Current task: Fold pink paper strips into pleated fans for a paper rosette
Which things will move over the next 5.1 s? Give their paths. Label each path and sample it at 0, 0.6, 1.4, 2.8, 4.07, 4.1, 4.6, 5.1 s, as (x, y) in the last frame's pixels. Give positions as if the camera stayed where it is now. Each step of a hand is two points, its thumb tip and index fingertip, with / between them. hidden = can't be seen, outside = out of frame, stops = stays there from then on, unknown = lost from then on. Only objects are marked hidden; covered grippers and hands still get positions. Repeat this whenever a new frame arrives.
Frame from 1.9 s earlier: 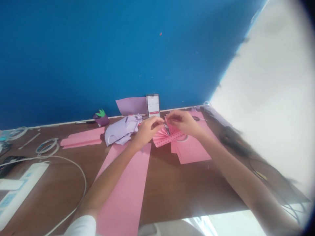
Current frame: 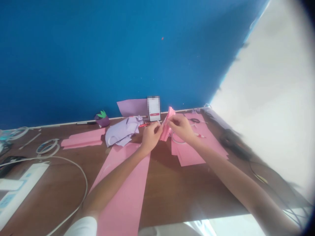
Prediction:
pink pleated paper fan: (167, 125) (167, 131) (169, 131) (167, 124) (162, 123) (162, 123) (159, 127) (160, 129)
left hand: (163, 126)/(162, 132) (164, 126)/(163, 131) (165, 131)/(166, 132) (164, 131)/(168, 129) (158, 121)/(154, 116) (157, 120)/(152, 112) (155, 120)/(152, 121) (153, 120)/(153, 117)
right hand: (169, 122)/(170, 127) (168, 126)/(168, 130) (173, 120)/(171, 112) (170, 122)/(170, 119) (168, 124)/(169, 128) (168, 123)/(168, 128) (167, 124)/(170, 128) (169, 124)/(168, 122)

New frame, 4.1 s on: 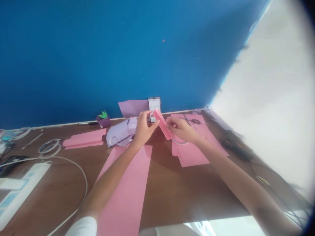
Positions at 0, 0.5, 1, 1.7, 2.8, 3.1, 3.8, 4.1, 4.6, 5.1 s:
pink pleated paper fan: (163, 124) (159, 127) (161, 130) (163, 133) (169, 130) (157, 123) (154, 122) (155, 123) (155, 131) (158, 135)
left hand: (158, 121)/(153, 113) (156, 121)/(153, 122) (154, 120)/(154, 118) (154, 118)/(156, 120) (154, 122)/(158, 115) (152, 117)/(148, 115) (153, 118)/(153, 119) (150, 121)/(150, 122) (146, 120)/(152, 118) (152, 126)/(159, 122)
right hand: (168, 124)/(169, 128) (167, 125)/(171, 129) (170, 125)/(169, 122) (175, 120)/(171, 119) (175, 121)/(173, 122) (168, 130)/(165, 133) (161, 136)/(156, 122) (167, 123)/(165, 117) (170, 134)/(164, 115) (169, 129)/(167, 112)

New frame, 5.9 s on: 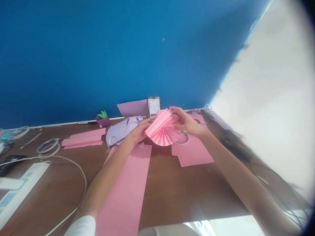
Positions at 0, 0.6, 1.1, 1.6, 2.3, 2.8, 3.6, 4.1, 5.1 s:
pink pleated paper fan: (163, 128) (162, 128) (163, 127) (168, 127) (168, 125) (171, 127) (168, 121) (168, 123) (168, 124)
left hand: (156, 124)/(160, 118) (144, 115)/(148, 116) (147, 118)/(151, 118) (151, 117)/(151, 113) (160, 126)/(163, 126) (161, 131)/(164, 128) (162, 126)/(161, 119) (164, 127)/(164, 121) (164, 128)/(166, 122)
right hand: (172, 128)/(169, 109) (177, 126)/(174, 120) (178, 125)/(174, 119) (177, 121)/(177, 121) (172, 120)/(175, 120) (172, 121)/(172, 113) (177, 118)/(179, 101) (174, 121)/(172, 111) (176, 120)/(170, 114)

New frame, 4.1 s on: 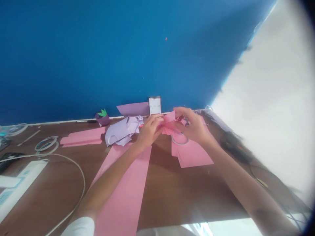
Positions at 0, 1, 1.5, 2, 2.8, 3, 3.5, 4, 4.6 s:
pink pleated paper fan: (169, 123) (168, 125) (165, 116) (167, 122) (169, 121) (170, 123) (172, 123) (171, 125) (169, 132)
left hand: (164, 127)/(165, 122) (165, 129)/(167, 122) (161, 124)/(163, 122) (161, 125)/(163, 120) (158, 122)/(157, 118) (161, 125)/(157, 116) (167, 130)/(164, 117) (159, 127)/(164, 117) (163, 124)/(165, 125)
right hand: (175, 122)/(173, 111) (177, 120)/(171, 114) (175, 120)/(174, 121) (175, 120)/(174, 116) (180, 115)/(183, 114) (181, 115)/(186, 107) (180, 115)/(182, 108) (176, 119)/(176, 109) (175, 122)/(173, 113)

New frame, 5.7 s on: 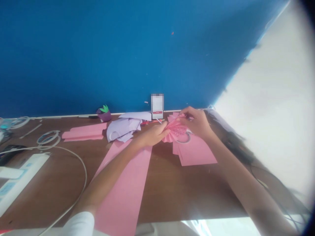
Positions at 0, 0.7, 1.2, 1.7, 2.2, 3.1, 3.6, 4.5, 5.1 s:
pink pleated paper fan: (175, 129) (173, 126) (172, 125) (171, 126) (172, 128) (173, 130) (171, 131) (173, 132) (173, 137)
left hand: (170, 131)/(171, 129) (166, 131)/(170, 121) (166, 124)/(169, 121) (163, 126)/(169, 122) (164, 125)/(169, 123) (164, 129)/(169, 126) (165, 126)/(167, 126) (161, 127)/(171, 127) (162, 127)/(173, 126)
right hand: (179, 118)/(180, 117) (183, 118)/(186, 117) (182, 117)/(181, 110) (183, 118)/(178, 105) (182, 119)/(178, 115) (180, 122)/(177, 119) (180, 123)/(174, 119) (180, 123)/(178, 122) (181, 128)/(175, 126)

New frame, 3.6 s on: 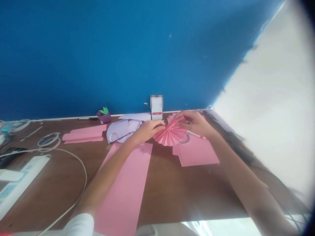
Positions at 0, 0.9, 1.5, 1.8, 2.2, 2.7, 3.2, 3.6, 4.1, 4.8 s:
pink pleated paper fan: (170, 132) (172, 133) (172, 137) (172, 138) (174, 134) (175, 132) (170, 137) (168, 139) (173, 130) (173, 129)
left hand: (164, 127)/(166, 127) (160, 128)/(169, 128) (161, 128)/(172, 127) (165, 131)/(171, 132) (164, 128)/(171, 123) (161, 127)/(166, 124) (161, 121)/(161, 110) (162, 121)/(163, 116) (164, 129)/(167, 124) (162, 123)/(169, 120)
right hand: (179, 124)/(173, 120) (179, 124)/(177, 123) (180, 128)/(174, 127) (179, 127)/(175, 126) (181, 124)/(179, 124) (184, 122)/(183, 121) (179, 130)/(177, 130) (176, 134)/(173, 133) (183, 120)/(180, 118) (181, 120)/(178, 117)

